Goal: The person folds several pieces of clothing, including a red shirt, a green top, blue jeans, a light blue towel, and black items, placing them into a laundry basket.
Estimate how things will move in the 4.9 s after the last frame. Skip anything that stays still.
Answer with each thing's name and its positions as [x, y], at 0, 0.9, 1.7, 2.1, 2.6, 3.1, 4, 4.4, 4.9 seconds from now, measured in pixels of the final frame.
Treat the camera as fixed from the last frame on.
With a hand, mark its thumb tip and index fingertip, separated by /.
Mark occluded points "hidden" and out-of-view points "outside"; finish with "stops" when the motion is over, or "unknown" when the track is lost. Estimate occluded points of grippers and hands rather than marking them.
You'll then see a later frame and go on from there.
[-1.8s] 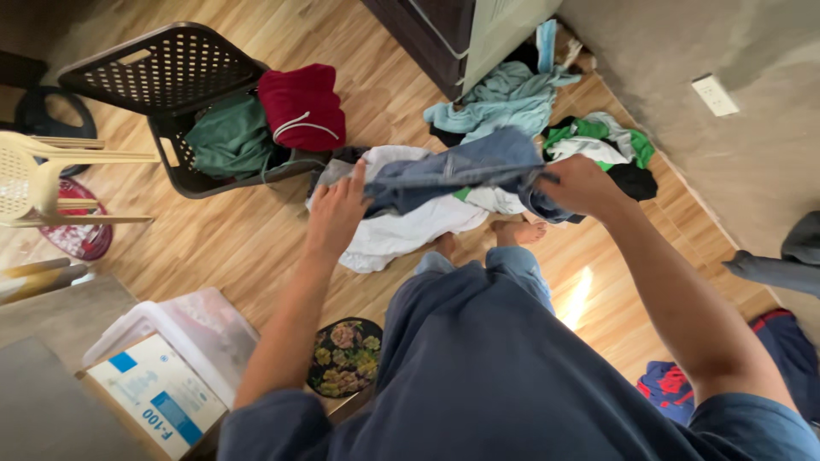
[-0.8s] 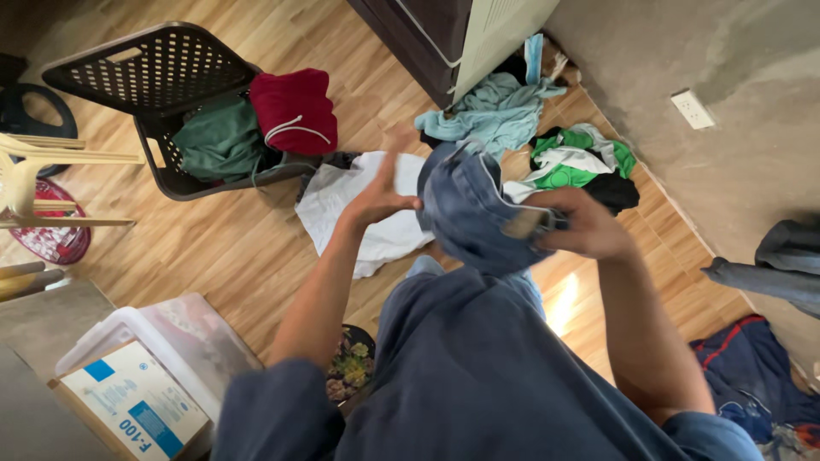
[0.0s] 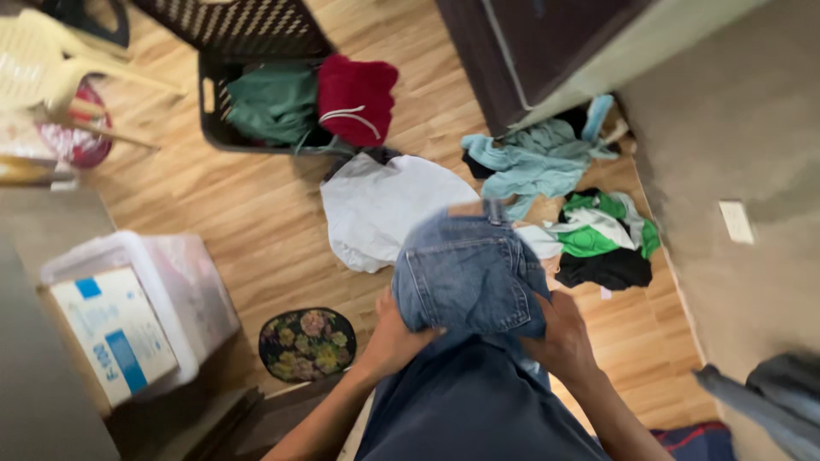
blue denim jeans: [468, 275] [415, 220] [192, 129] [272, 99] stops
green and white shirt: [596, 230] [596, 230] [596, 230] [596, 230] [596, 230] [596, 230] [652, 265] [612, 311] [547, 255]
left hand: [445, 337]/[426, 281] [367, 248]/[348, 225] [262, 209]/[213, 207] [406, 283]/[399, 266] [463, 282]/[460, 268] [494, 309]/[491, 302] [518, 240]/[531, 226] [508, 269]/[532, 218] [502, 231]/[503, 211]
right hand: [512, 332]/[526, 285] [360, 171]/[351, 185] [196, 84]/[181, 55] [447, 278]/[457, 273] [521, 298]/[526, 298] [534, 270]/[537, 268] [557, 270]/[559, 268] [674, 337]/[679, 320] [539, 255]/[537, 245]

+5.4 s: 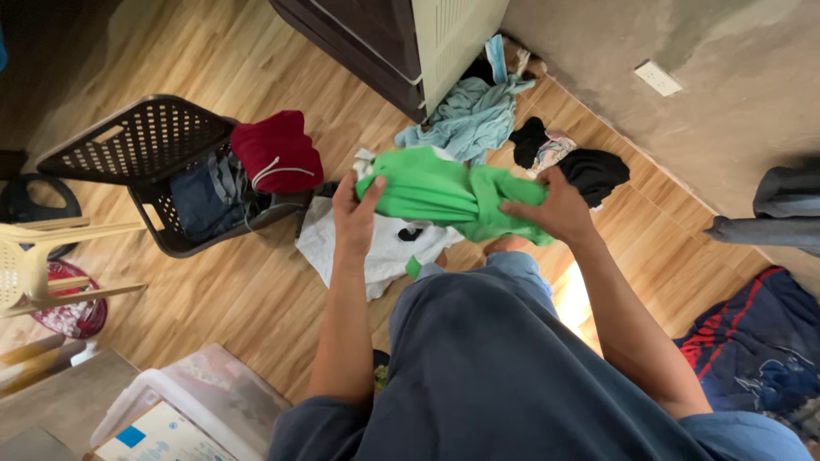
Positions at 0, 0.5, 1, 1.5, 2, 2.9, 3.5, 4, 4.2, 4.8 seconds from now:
green and white shirt: [448, 195] [445, 190] [408, 209] [411, 179] [437, 174] [492, 205] [424, 275] [223, 255] [125, 259] [236, 207]
left hand: [377, 182]/[371, 184] [362, 193]/[354, 168] [361, 248]/[350, 231] [343, 209]/[333, 195] [422, 225]/[373, 191] [493, 302]/[492, 264] [338, 279]/[367, 271] [370, 303]/[383, 301] [364, 306]/[374, 304] [359, 265]/[367, 272]
right hand: [517, 202]/[541, 188] [566, 212]/[564, 196] [444, 178]/[440, 164] [453, 168]/[450, 178] [449, 177]/[450, 163] [495, 108]/[507, 75] [449, 297]/[439, 280] [183, 280]/[179, 251] [76, 264]/[89, 257] [436, 251]/[439, 247]

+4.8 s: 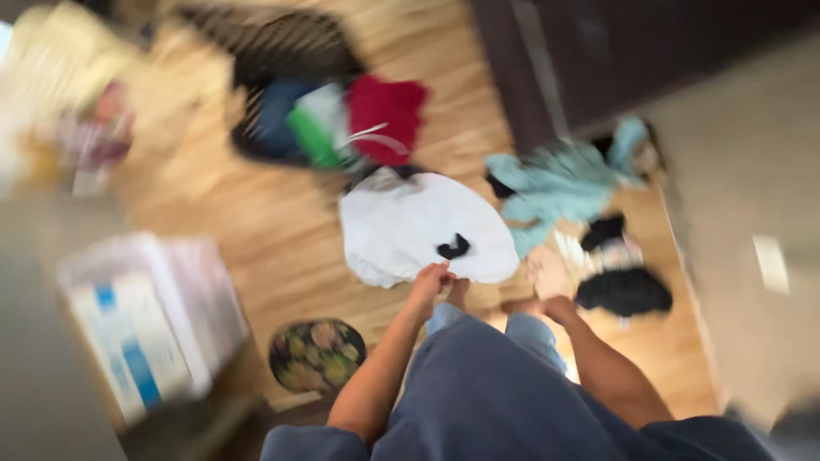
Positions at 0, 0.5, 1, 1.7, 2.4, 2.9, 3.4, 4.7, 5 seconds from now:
light blue top: [553, 183] [553, 183] [553, 183] [619, 267] [625, 296] [611, 258] [667, 265] [681, 311] [568, 332]
left hand: [446, 265]/[448, 275] [543, 281]/[529, 285] [585, 266]/[581, 244] [623, 288]/[615, 294] [615, 296]/[623, 274] [663, 261]/[667, 242] [620, 183]/[634, 170] [646, 365]/[650, 340] [602, 325]/[602, 300]
right hand: [529, 293]/[532, 290] [599, 359]/[603, 356] [583, 321]/[580, 318] [594, 317]/[631, 312] [712, 364]/[730, 349] [650, 313]/[667, 323] [787, 313]/[790, 314] outside [570, 363]/[573, 337]

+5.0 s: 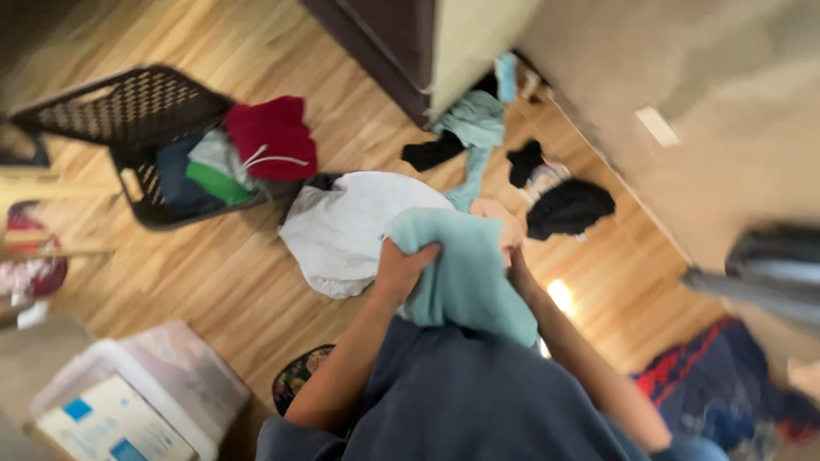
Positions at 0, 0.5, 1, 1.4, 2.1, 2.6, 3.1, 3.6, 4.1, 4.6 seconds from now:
light blue top: [461, 271] [400, 289] [275, 243] [138, 220] [197, 164] stops
light blue pants: [474, 125] [474, 125] [474, 125] [474, 125] [474, 125] [474, 125] [493, 161] [498, 194] [411, 207] [490, 199]
left hand: [445, 252]/[442, 229] [388, 314]/[396, 292] [220, 297]/[216, 287] [131, 266]/[164, 261] [426, 252]/[416, 243] [488, 249]/[481, 243] [503, 241]/[501, 228] [504, 228]/[511, 195] [340, 167]/[330, 144] [458, 223]/[457, 192]
right hand: [483, 300]/[484, 275] [414, 281]/[398, 257] [286, 216]/[296, 214] [246, 205]/[265, 214] [475, 269]/[491, 266] [507, 220]/[507, 218] [513, 188]/[516, 182] [518, 204]/[519, 203] [485, 216]/[476, 205] [495, 217]/[476, 200]

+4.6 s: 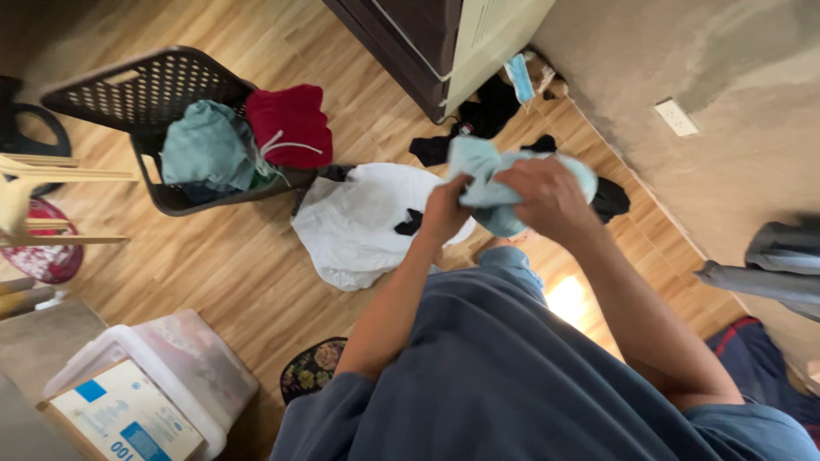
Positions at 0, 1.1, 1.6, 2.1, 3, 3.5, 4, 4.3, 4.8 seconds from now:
light blue pants: [506, 182] [442, 202] [487, 185] [487, 182] [503, 156] [503, 133] [557, 108] [532, 134] [472, 183]
left hand: [477, 206]/[476, 174] [459, 243]/[457, 194] [470, 227]/[495, 179] [477, 210]/[471, 185] [459, 138]/[443, 122] [497, 203]/[488, 123] [481, 172]/[479, 119] [496, 230]/[492, 206] [437, 161]/[462, 158]
right hand: [520, 199]/[501, 181] [491, 161]/[476, 158] [488, 223]/[484, 213] [531, 221]/[536, 202] [575, 163]/[586, 150] [524, 174]/[545, 129] [642, 91]/[702, 6] [599, 80]/[657, 19] [551, 171]/[513, 172]

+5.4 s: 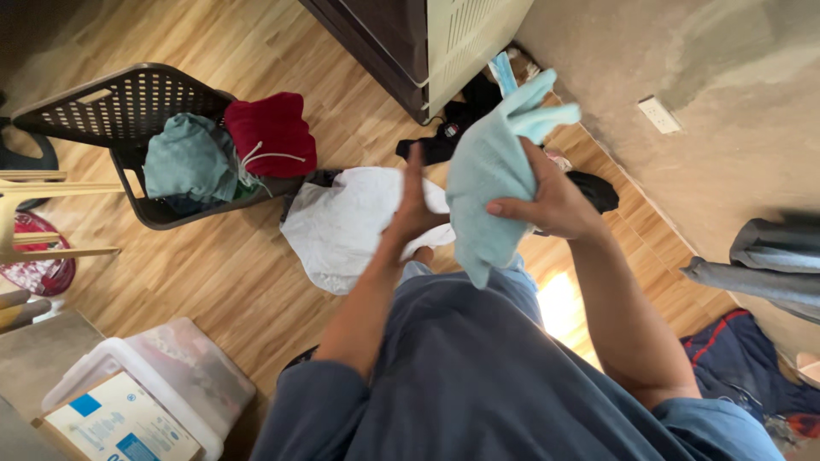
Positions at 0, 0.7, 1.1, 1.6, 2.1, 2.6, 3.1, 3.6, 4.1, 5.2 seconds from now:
light blue pants: [493, 179] [550, 195] [512, 142] [508, 133] [476, 217] [350, 230] [175, 197] [175, 197] [175, 197] hidden
black garment: [594, 192] [594, 192] [594, 192] [594, 192] [594, 192] [594, 192] [594, 192] [594, 192] [594, 192] [593, 210]
left hand: [460, 215]/[416, 149] [486, 173]/[487, 151] [501, 169]/[508, 152] [425, 180]/[434, 160] [364, 272]/[327, 200] [268, 300]/[267, 279] [168, 292]/[169, 309] [379, 239]/[361, 223] [451, 231]/[444, 224] [518, 231]/[514, 227]
right hand: [491, 212]/[499, 145] [603, 204]/[613, 148] [498, 241]/[538, 188] [531, 161]/[538, 135] [441, 205]/[412, 176] [304, 238]/[296, 243] [244, 217]/[257, 190] [468, 257]/[494, 243] [515, 263]/[517, 266] [543, 227]/[549, 225]

